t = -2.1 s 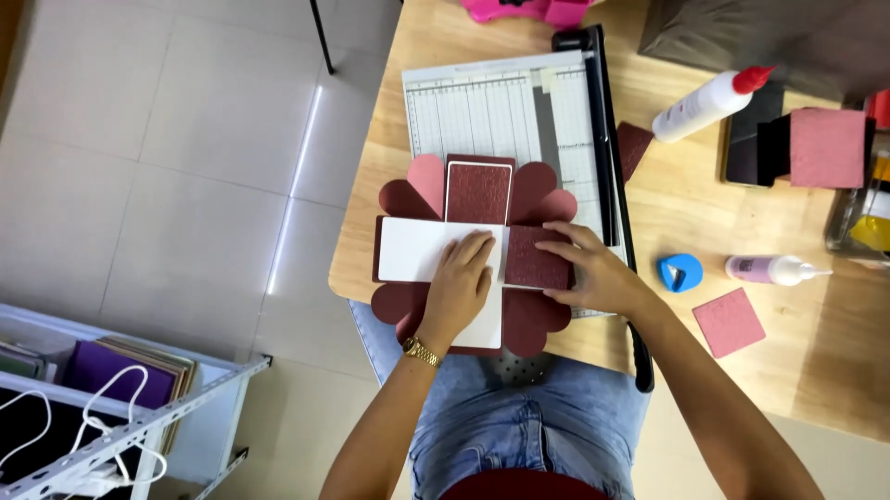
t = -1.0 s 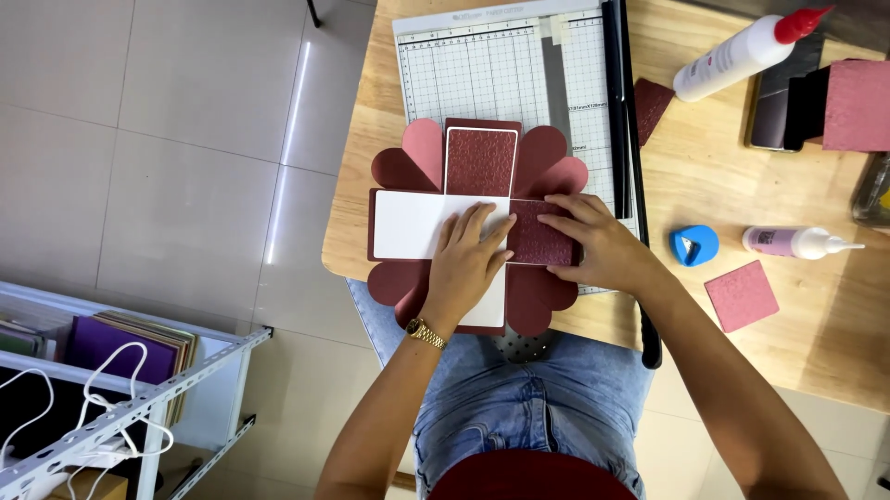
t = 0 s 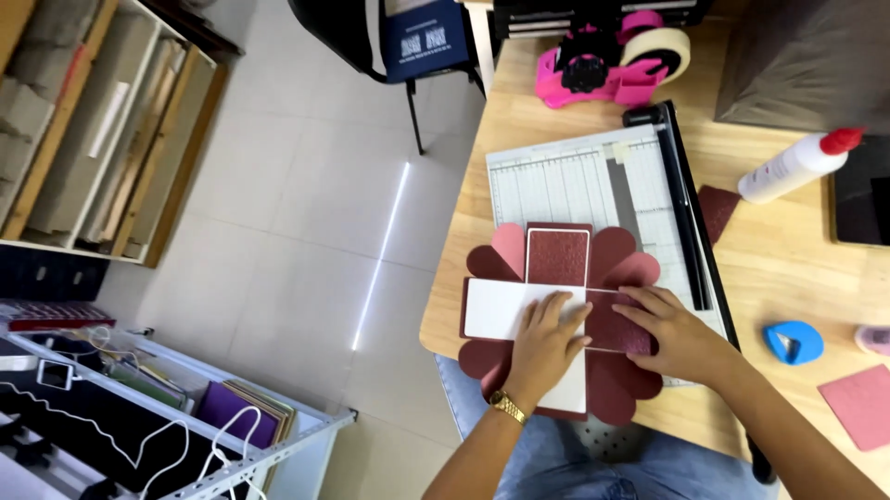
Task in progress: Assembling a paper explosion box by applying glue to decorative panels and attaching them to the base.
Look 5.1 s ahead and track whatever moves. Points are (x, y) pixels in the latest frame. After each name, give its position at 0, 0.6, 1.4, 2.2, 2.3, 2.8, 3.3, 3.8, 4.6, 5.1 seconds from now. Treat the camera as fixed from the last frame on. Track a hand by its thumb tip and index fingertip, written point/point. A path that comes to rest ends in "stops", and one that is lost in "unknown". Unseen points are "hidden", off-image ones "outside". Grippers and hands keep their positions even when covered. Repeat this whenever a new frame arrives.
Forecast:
left hand: (588, 338)/(589, 306) (590, 339)/(591, 303) (590, 337)/(589, 302) (590, 337)/(590, 301) (590, 337)/(590, 302) (588, 337)/(588, 302) (588, 344)/(590, 298) (592, 338)/(591, 292) (636, 350)/(627, 302) (627, 347)/(629, 301)
right hand: (630, 356)/(615, 308) (630, 357)/(630, 319) (643, 344)/(637, 321) (643, 343)/(638, 320) (643, 344)/(637, 319) (640, 343)/(635, 320) (641, 347)/(634, 321) (644, 351)/(639, 324) (640, 353)/(638, 329) (634, 351)/(634, 326)

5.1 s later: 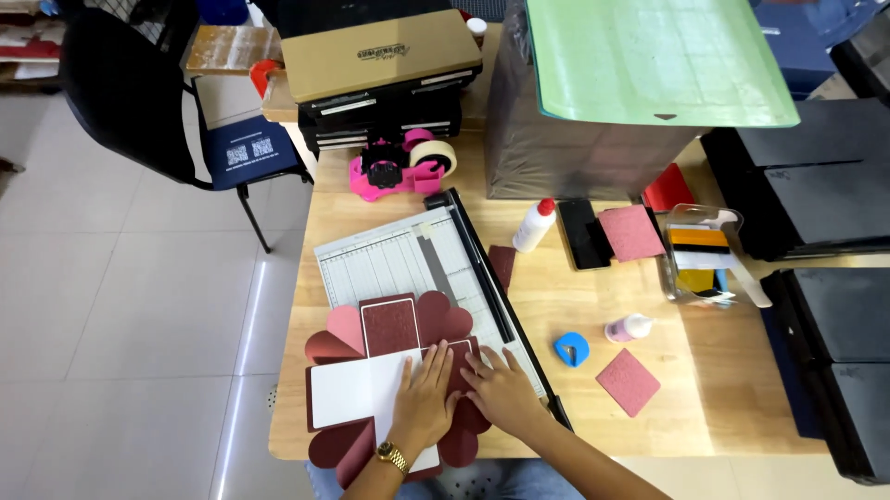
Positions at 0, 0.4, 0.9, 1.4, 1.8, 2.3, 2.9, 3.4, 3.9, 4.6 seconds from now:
left hand: (460, 390)/(452, 349) (458, 386)/(450, 345) (488, 341)/(474, 305) (451, 346)/(436, 304) (444, 408)/(428, 344) (429, 387)/(429, 357) (434, 390)/(428, 357) stops
right hand: (468, 391)/(464, 369) (479, 387)/(477, 379) (539, 387)/(527, 377) (506, 383)/(496, 369) (487, 374)/(479, 355) (469, 382)/(457, 357) (468, 383)/(456, 356) (477, 370)/(462, 345) (475, 386)/(463, 360) (465, 361)/(457, 355)

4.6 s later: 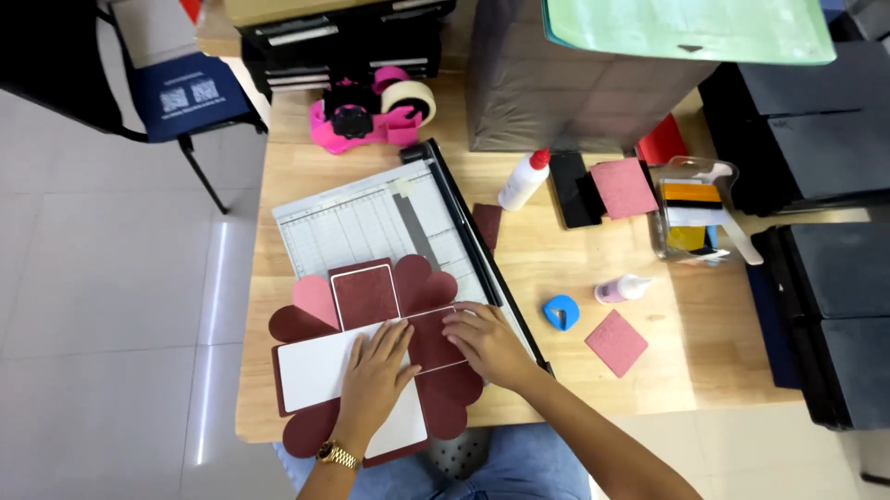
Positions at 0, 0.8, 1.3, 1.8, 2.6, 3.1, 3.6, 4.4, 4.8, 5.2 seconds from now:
maroon paper explosion box base: (375, 353) (375, 353) (375, 353) (375, 353) (375, 353) (382, 359) (404, 332) (414, 352) (413, 370) (415, 368)
textured maroon paper panel: (435, 339) (435, 339) (435, 339) (435, 339) (437, 343) (438, 346) (404, 265) (397, 285) (395, 312) (395, 308)
left hand: (422, 364)/(413, 325) (441, 355)/(430, 321) (426, 353)/(427, 321) (430, 363)/(417, 326) (479, 320)/(469, 281) (376, 297)/(347, 252) (326, 353)/(322, 318) (324, 382)/(311, 359) (397, 355)/(384, 319) (411, 344)/(391, 309)
right hand: (453, 334)/(445, 328) (451, 312)/(438, 309) (436, 332)/(429, 312) (443, 353)/(434, 317) (605, 383)/(612, 360) (475, 421)/(461, 423) (494, 304)/(490, 296) (499, 312)/(507, 280) (428, 333)/(417, 311) (419, 336)/(408, 308)

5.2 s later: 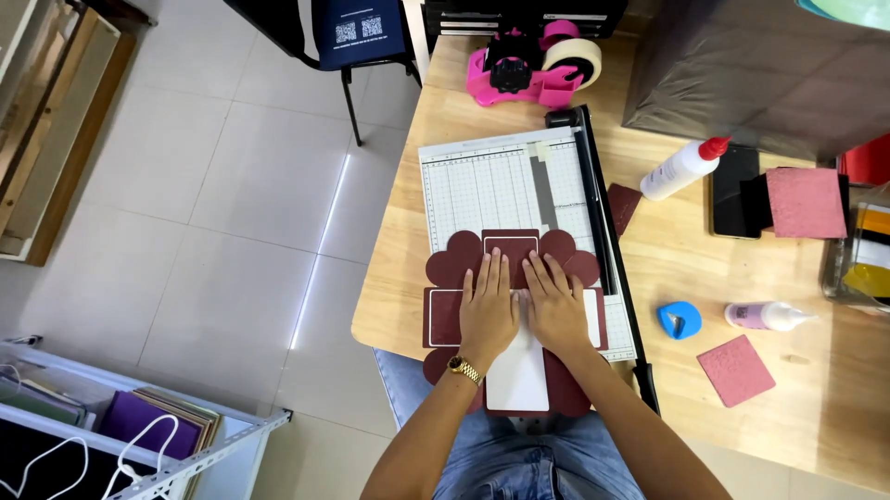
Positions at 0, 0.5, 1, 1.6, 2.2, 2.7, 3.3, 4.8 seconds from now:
left hand: (516, 297)/(506, 259) (515, 297)/(505, 258) (515, 320)/(508, 278) (515, 292)/(517, 254) (544, 297)/(540, 253) (488, 298)/(462, 262) (487, 292)/(462, 260) (484, 381)/(457, 282)
right hand: (526, 292)/(523, 262) (527, 291)/(524, 260) (526, 290)/(524, 262) (527, 291)/(524, 262) (607, 299)/(627, 263) (478, 252)/(480, 216) (467, 250)/(469, 212) (608, 316)/(585, 298)

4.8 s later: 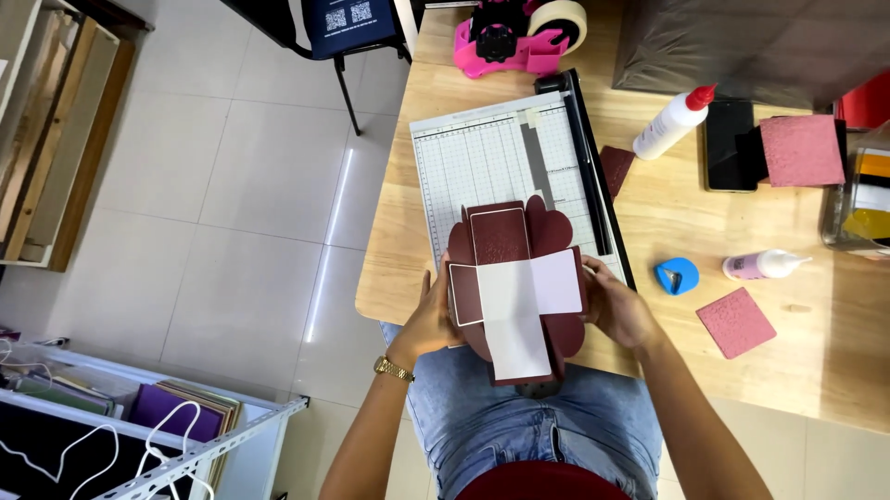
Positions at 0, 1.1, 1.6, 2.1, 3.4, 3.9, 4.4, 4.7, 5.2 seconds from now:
maroon paper explosion box base: (506, 290) (508, 292) (538, 328) (545, 336) (485, 286) (490, 284) (498, 270) stops
textured maroon paper panel: (499, 235) (504, 232) (536, 256) (537, 269) (489, 230) (495, 227) (493, 215) stops
left hand: (478, 344)/(447, 250) (492, 347)/(450, 266) (492, 378)/(493, 327) (504, 424)/(462, 277) (412, 283)/(390, 235) (441, 346)/(456, 243) (460, 334)/(456, 238) (512, 295)/(491, 215) (546, 298)/(541, 226)
right hand: (598, 276)/(576, 261) (562, 352)/(572, 272) (593, 372)/(593, 337) (608, 403)/(605, 346) (607, 288)/(621, 248) (529, 335)/(519, 251) (653, 287)/(680, 266) (711, 337)/(774, 319) (733, 336)/(773, 321)

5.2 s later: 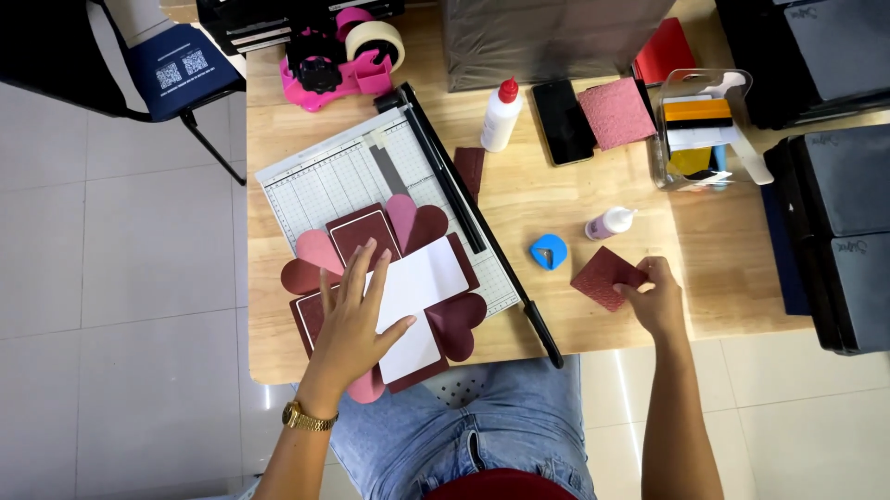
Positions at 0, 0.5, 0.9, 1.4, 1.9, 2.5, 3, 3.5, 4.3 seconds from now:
textured pinkish-maroon paper panel: (609, 278) (623, 270) (620, 282) (481, 329) (355, 351) (363, 340) (374, 323) (383, 335) (420, 336)
tacky glue bottle with purple label: (609, 224) (609, 224) (609, 224) (609, 224) (602, 225) (670, 193) (538, 257) (559, 268) (608, 335)
left hand: (417, 317)/(389, 250) (446, 317)/(432, 253) (481, 339)/(474, 267) (496, 368)/(491, 281) (366, 357)/(352, 295) (301, 329)/(363, 278) (315, 310)/(376, 258) (317, 329)/(396, 257) (351, 320)/(470, 272)
right hand: (612, 291)/(638, 268) (636, 280)/(642, 276) (631, 292)/(630, 288) (555, 287)/(550, 287) (589, 235)/(612, 214) (662, 202)/(713, 184) (543, 274)/(588, 250) (590, 302)/(608, 238) (607, 399)/(597, 296)

